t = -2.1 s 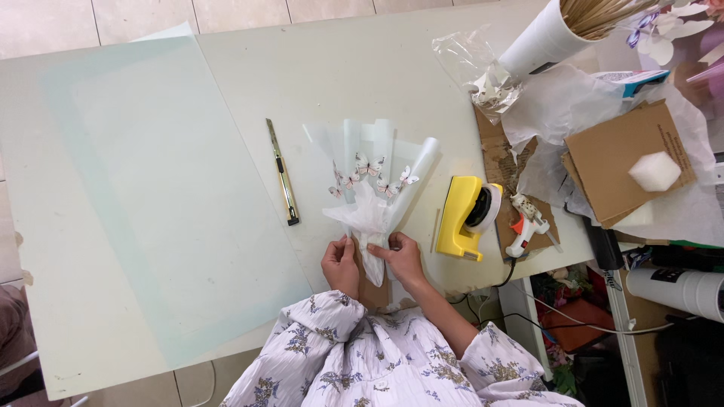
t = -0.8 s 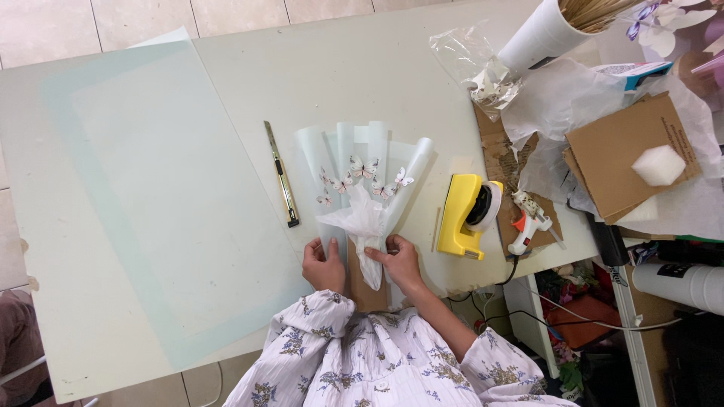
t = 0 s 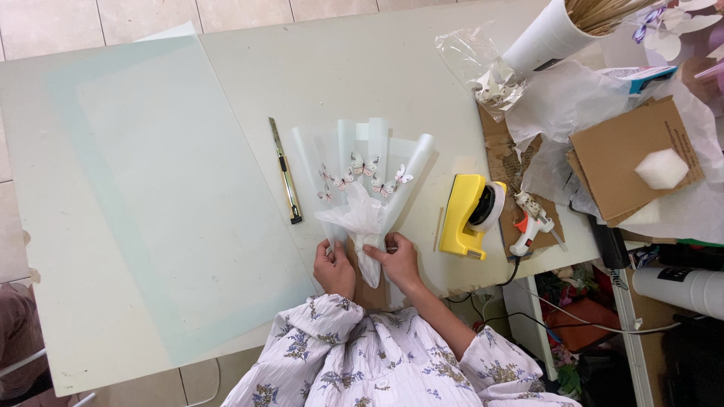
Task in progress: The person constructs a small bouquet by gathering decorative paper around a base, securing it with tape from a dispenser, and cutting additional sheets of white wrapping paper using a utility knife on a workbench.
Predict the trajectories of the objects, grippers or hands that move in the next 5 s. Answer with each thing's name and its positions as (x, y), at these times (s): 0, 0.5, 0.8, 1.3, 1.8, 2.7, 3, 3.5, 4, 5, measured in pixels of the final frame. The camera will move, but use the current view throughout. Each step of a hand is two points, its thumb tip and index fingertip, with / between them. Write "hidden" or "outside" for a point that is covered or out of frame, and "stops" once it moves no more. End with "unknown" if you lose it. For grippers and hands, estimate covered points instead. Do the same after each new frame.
paper butterfly bouquet with cardboard base: (362, 208) (367, 199) (379, 203) (371, 204) (372, 204) (396, 159) stops
small pale blue wrapping sheet: (333, 201) (334, 200) (335, 201) (333, 200) (335, 201) (352, 198) stops
left hand: (335, 246)/(334, 241) (330, 240)/(330, 239) (333, 241)/(318, 233) (348, 240)/(325, 216) (341, 232)/(337, 217) (348, 234)/(316, 196) (347, 233)/(319, 196) (351, 243)/(328, 201) stops
right hand: (362, 245)/(377, 244) (368, 238)/(383, 238) (376, 238)/(393, 242) (372, 242)/(386, 240) (373, 242)/(386, 240) (401, 194)/(411, 188) (485, 227)/(489, 232) (481, 248)/(480, 248) (467, 264)/(468, 265) (408, 287)/(408, 279)

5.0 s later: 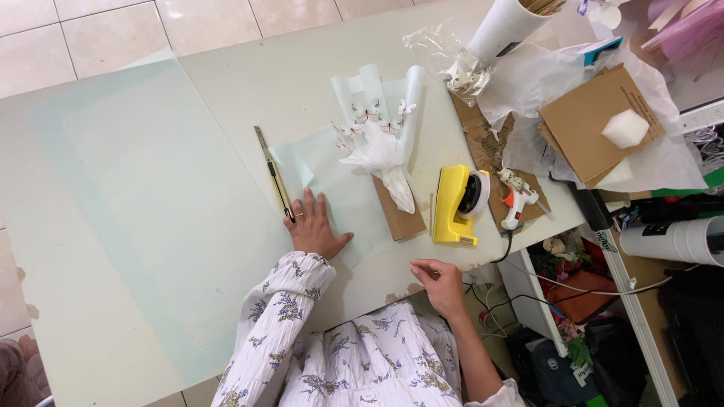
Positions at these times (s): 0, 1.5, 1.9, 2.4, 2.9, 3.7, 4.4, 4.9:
paper butterfly bouquet with cardboard base: (384, 149) (384, 149) (384, 149) (381, 150) (366, 190) stops
small pale blue wrapping sheet: (345, 191) (345, 191) (345, 191) (345, 191) (323, 193) (323, 194) (332, 193) (332, 195)
left hand: (349, 237)/(321, 195) (353, 238)/(320, 192) (353, 237)/(320, 190) (335, 212)/(325, 190) (338, 217)/(319, 196) (344, 219)/(318, 198) (350, 221)/(321, 224) (351, 224)/(342, 229)
right hand: (412, 270)/(410, 262) (350, 215)/(365, 211) (351, 204)/(360, 207) (380, 189)/(412, 173) (368, 225)/(381, 218) stops

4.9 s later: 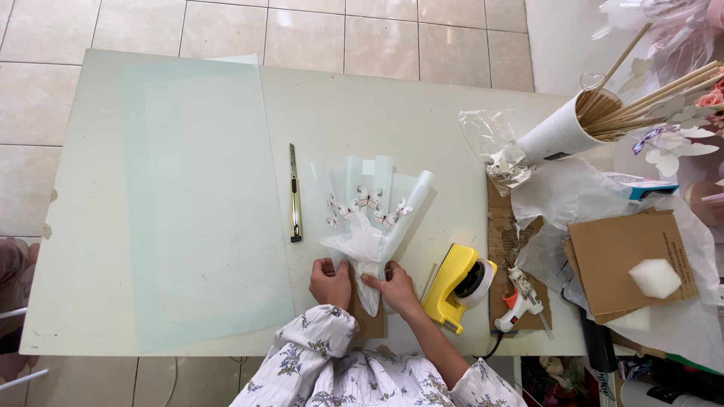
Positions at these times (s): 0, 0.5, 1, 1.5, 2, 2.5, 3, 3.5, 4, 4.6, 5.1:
left hand: (344, 263)/(335, 264) (346, 268)/(340, 269) (349, 270)/(344, 270) (349, 271)/(347, 266) (354, 268)/(351, 264) (352, 261)/(342, 257) (352, 261)/(343, 257) (351, 262)/(350, 258) (355, 264)/(355, 261) (383, 286)/(354, 259) (384, 289)/(349, 260)

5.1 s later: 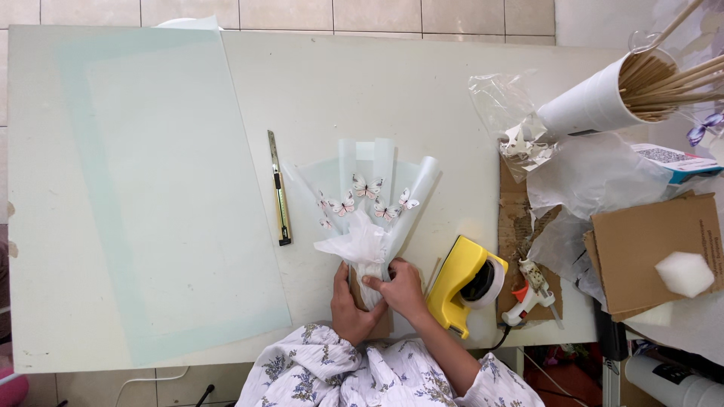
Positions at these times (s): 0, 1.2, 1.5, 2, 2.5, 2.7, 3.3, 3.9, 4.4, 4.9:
right hand: (363, 279)/(377, 274) (460, 306)/(464, 304) (468, 305)/(468, 310) (438, 345)/(440, 344) (427, 346)/(428, 344) (409, 336)/(408, 330) (358, 332)/(366, 314) (350, 271)/(352, 262) (353, 263)/(347, 254) (352, 263)/(346, 250)

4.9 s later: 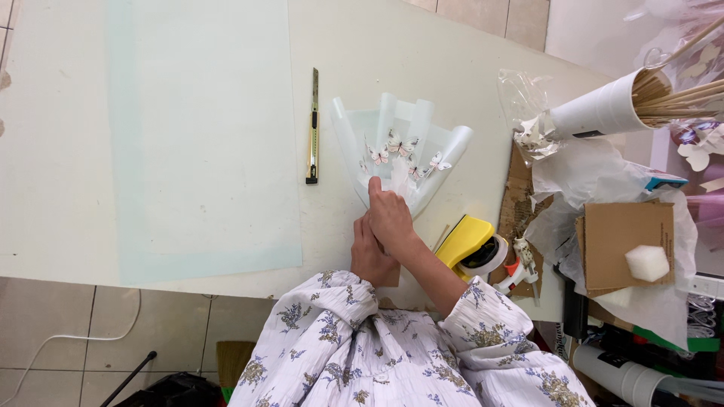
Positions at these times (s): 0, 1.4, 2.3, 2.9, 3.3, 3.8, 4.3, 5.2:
paper butterfly bouquet with cardboard base: (398, 181) (395, 189) (397, 188) (395, 187) (398, 187) (425, 165) (408, 175) (449, 207)
small pale blue wrapping sheet: (361, 166) (360, 170) (366, 167) (363, 168) (363, 160) (381, 126) (357, 134) (418, 164)
left hand: (406, 247)/(373, 207) (403, 249)/(372, 210) (377, 213)/(373, 208) (373, 210)/(370, 208) (376, 211)/(379, 214) (396, 201)/(390, 205) (397, 246)/(372, 213) (412, 267)/(391, 238)
right hand: (376, 209)/(374, 195) (405, 217)/(427, 205) (395, 215)/(408, 234) (407, 219)/(395, 224) (406, 223)/(398, 216) (429, 216)/(420, 200) (444, 217)/(438, 217) (510, 117)/(489, 143)

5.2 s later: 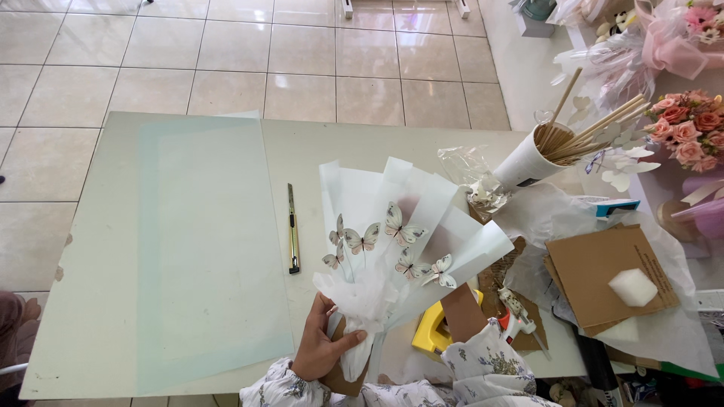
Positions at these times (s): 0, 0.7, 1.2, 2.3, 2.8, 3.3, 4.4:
paper butterfly bouquet with cardboard base: (376, 271) (353, 237) (338, 245) (359, 250) (354, 248) (298, 231) (355, 237)
small pale blue wrapping sheet: (343, 243) (311, 223) (300, 232) (327, 227) (357, 256) (283, 222) (381, 248)
left hand: (363, 331)/(344, 308) (359, 289)/(333, 281) (346, 287)/(321, 282) (354, 295)/(333, 278) (349, 291)/(345, 273) (338, 284)/(338, 267) (303, 286)/(313, 270)
right hand: (400, 195)/(376, 218) (399, 257)/(369, 243) (476, 310)/(474, 318) (443, 352)/(440, 361) (421, 354)/(419, 357) (406, 359)/(405, 359) (345, 313)/(347, 317)

